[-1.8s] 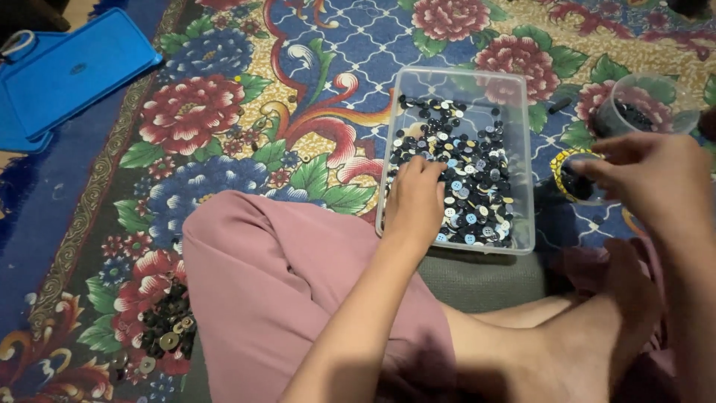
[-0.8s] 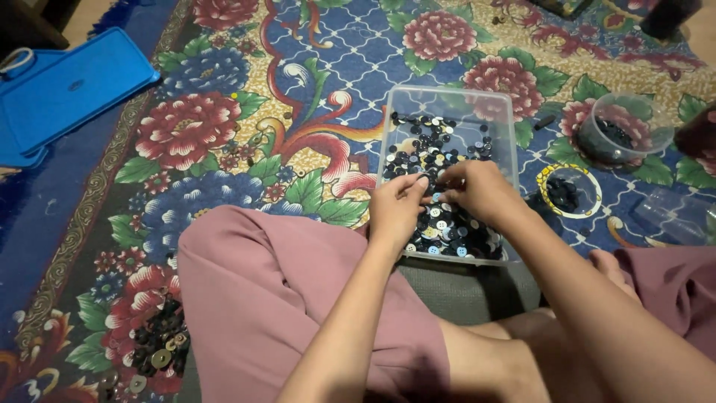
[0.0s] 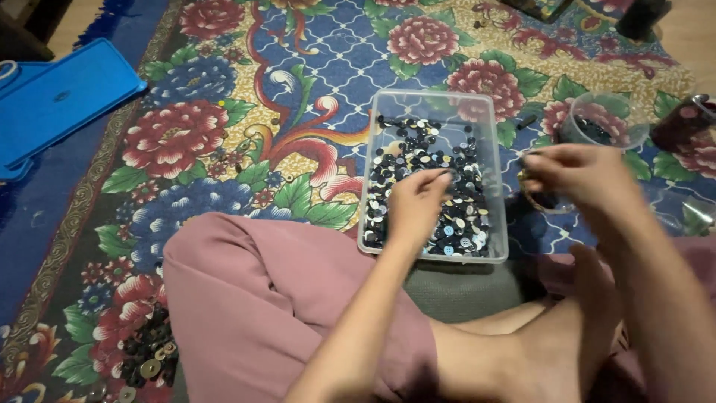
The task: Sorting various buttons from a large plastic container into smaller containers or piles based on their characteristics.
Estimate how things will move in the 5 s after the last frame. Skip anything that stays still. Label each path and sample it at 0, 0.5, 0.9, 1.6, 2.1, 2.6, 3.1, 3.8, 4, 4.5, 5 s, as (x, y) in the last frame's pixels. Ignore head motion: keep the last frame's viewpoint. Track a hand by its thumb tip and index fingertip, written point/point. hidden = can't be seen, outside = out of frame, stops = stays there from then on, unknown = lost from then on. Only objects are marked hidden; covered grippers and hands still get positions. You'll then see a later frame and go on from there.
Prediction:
small black button: (450, 172) (532, 171) hidden hidden hidden hidden hidden hidden hidden hidden hidden
small black button: (522, 162) (565, 171) hidden hidden hidden hidden hidden hidden hidden hidden hidden
left hand: (446, 181)/(447, 174) (522, 176)/(528, 165) (445, 191)/(443, 183) (402, 202)/(412, 185) (400, 204)/(399, 178) (398, 197)/(395, 175) (402, 193)/(403, 187) (415, 202)/(419, 193) (415, 199)/(420, 191) (405, 197)/(415, 190) (404, 192)/(411, 184)
right hand: (531, 162)/(527, 159) (573, 176)/(572, 165) (563, 173)/(562, 161) (458, 226)/(450, 206) (461, 195)/(463, 184) (419, 174)/(420, 181) (446, 208)/(442, 220) (462, 211)/(454, 200) (461, 187)/(452, 174) (445, 188)/(438, 170) (448, 177)/(445, 172)

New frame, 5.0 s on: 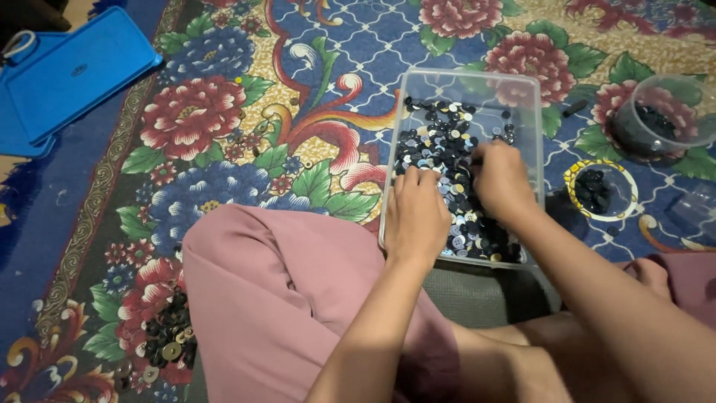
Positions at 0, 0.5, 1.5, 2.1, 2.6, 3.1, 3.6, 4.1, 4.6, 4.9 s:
dark round button: hidden (486, 170) (485, 186) (478, 196) (589, 179) hidden hidden hidden hidden hidden
small dark button: hidden hidden hidden hidden hidden hidden hidden (484, 167) (469, 189) (464, 190)
left hand: (430, 189)/(438, 180) (472, 182)/(467, 178) (461, 197)/(466, 200) (464, 196)/(466, 195) (455, 203)/(458, 205) (453, 200)/(455, 200) (427, 198)/(436, 190) (433, 198)/(441, 190) (464, 190)/(467, 195) (457, 196)/(458, 193)
right hand: (477, 170)/(474, 163) (498, 164)/(491, 163) (489, 190)/(488, 181) (489, 208)/(486, 195) (600, 190)/(603, 177) (615, 180)/(635, 168) (477, 194)/(469, 179) (491, 171)/(489, 165) (473, 205)/(471, 189) (466, 206)/(466, 188)

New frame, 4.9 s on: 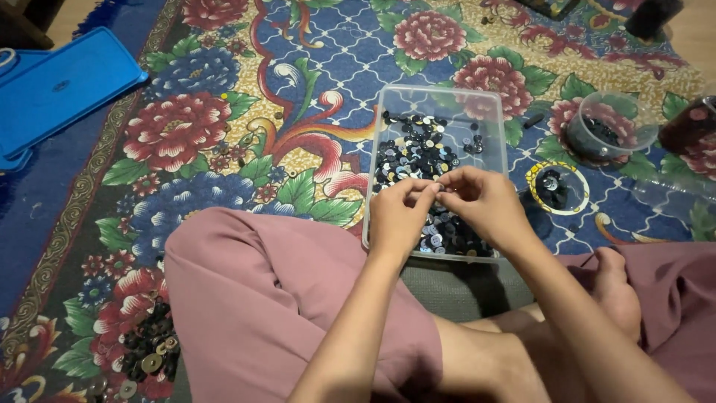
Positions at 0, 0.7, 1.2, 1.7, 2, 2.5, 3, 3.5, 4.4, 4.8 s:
small dark button: (439, 186) (507, 180) (557, 176) hidden hidden hidden hidden hidden hidden hidden
black round button: hidden hidden hidden hidden hidden hidden (449, 162) (505, 167) (571, 179) hidden
left hand: (432, 190)/(433, 188) (417, 189)/(419, 190) (416, 189)/(415, 188) (415, 189)/(413, 184) (402, 188)/(401, 160) (416, 169)/(414, 166) (438, 161)/(438, 156) (492, 169)/(495, 168) (532, 190)/(543, 176) (444, 200)/(442, 189)
right hand: (441, 201)/(441, 185) (532, 175)/(534, 173) (567, 176)/(567, 170) (561, 174)/(574, 160) (481, 167)/(469, 157) (437, 174)/(430, 167) (458, 156)/(455, 155) (519, 163)/(503, 162) (589, 189)/(580, 174) (576, 160)/(582, 153)

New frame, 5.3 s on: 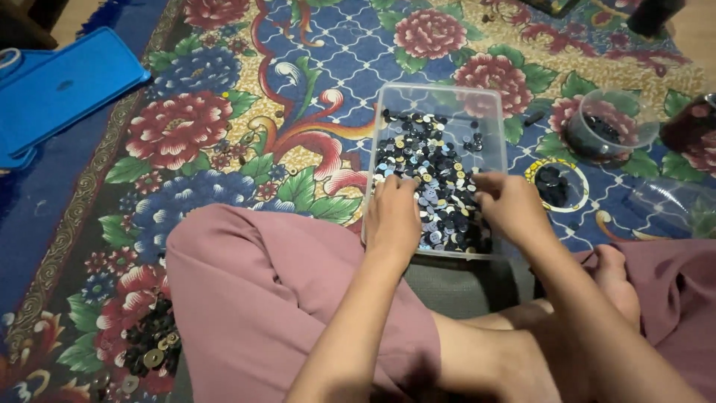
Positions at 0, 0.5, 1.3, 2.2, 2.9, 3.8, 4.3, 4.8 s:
black round button: hidden hidden (486, 148) (596, 150) hidden hidden hidden hidden
left hand: (407, 201)/(414, 187) (404, 192)/(410, 187) (407, 196)/(412, 184) (408, 199)/(413, 186) (408, 200)/(409, 185) (406, 201)/(395, 175) (413, 208)/(409, 188) (424, 192)/(429, 178)
right hand: (479, 197)/(472, 182) (440, 189)/(430, 174) (491, 156)/(488, 149) (608, 162)/(599, 148) (564, 186)/(564, 164) (405, 178)/(414, 164) (414, 191)/(416, 188) (435, 190)/(434, 179)

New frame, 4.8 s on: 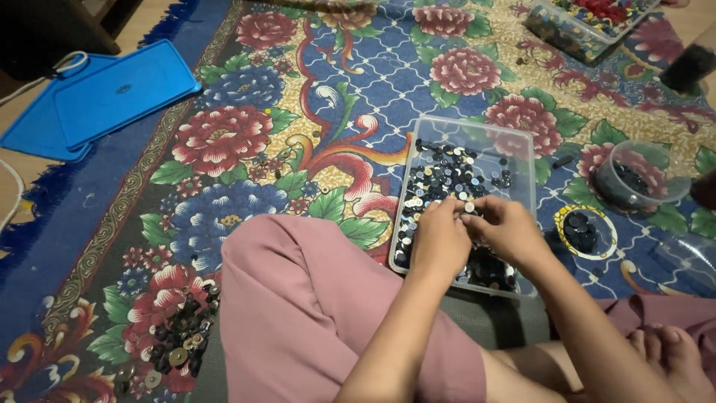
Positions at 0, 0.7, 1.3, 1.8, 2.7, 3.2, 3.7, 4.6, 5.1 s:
handful of black buttons: hidden (498, 200) (498, 217) (492, 222) (484, 233) (493, 241) (495, 244) (502, 236) (494, 250)
left hand: (458, 224)/(464, 212) (479, 203)/(481, 188) (482, 214)/(483, 207) (466, 215)/(471, 205) (477, 223)/(482, 228) (486, 246)/(487, 236) (491, 249)/(490, 243) (464, 222)/(471, 210) (491, 244)/(493, 241)
right hand: (467, 223)/(466, 212) (533, 199)/(507, 195) (521, 198)/(497, 197) (515, 210)/(494, 210) (486, 233)/(473, 229) (518, 205)/(486, 228) (515, 204)/(483, 225) (530, 208)/(497, 220) (507, 211)/(480, 230)

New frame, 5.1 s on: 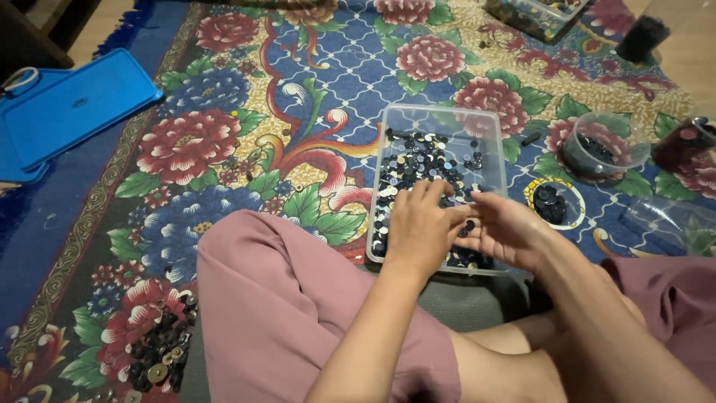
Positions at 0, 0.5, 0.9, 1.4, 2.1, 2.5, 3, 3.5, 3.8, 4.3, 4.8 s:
handful of black buttons: (467, 228) (482, 209) (554, 202) hidden hidden hidden hidden hidden hidden hidden hidden
black round button: hidden hidden hidden hidden hidden hidden (460, 177) (481, 179) (560, 187) hidden hidden
left hand: (461, 222)/(463, 219) (418, 188)/(419, 185) (396, 203)/(400, 179) (405, 214)/(399, 182) (414, 196)/(414, 171) (418, 196)/(427, 179) (454, 189)/(452, 181) (453, 186)/(451, 186) (446, 190)/(446, 187) (434, 188)/(442, 185) (410, 189)/(413, 164)
right hand: (475, 188)/(452, 210) (485, 206)/(485, 198) (565, 209)/(564, 200) (467, 190)/(458, 181) (430, 168)/(426, 162) (446, 189)/(447, 185) (467, 180)/(465, 177) (486, 183)/(488, 179) (576, 192)/(570, 188) (596, 183)/(586, 184) (459, 189)/(459, 177)

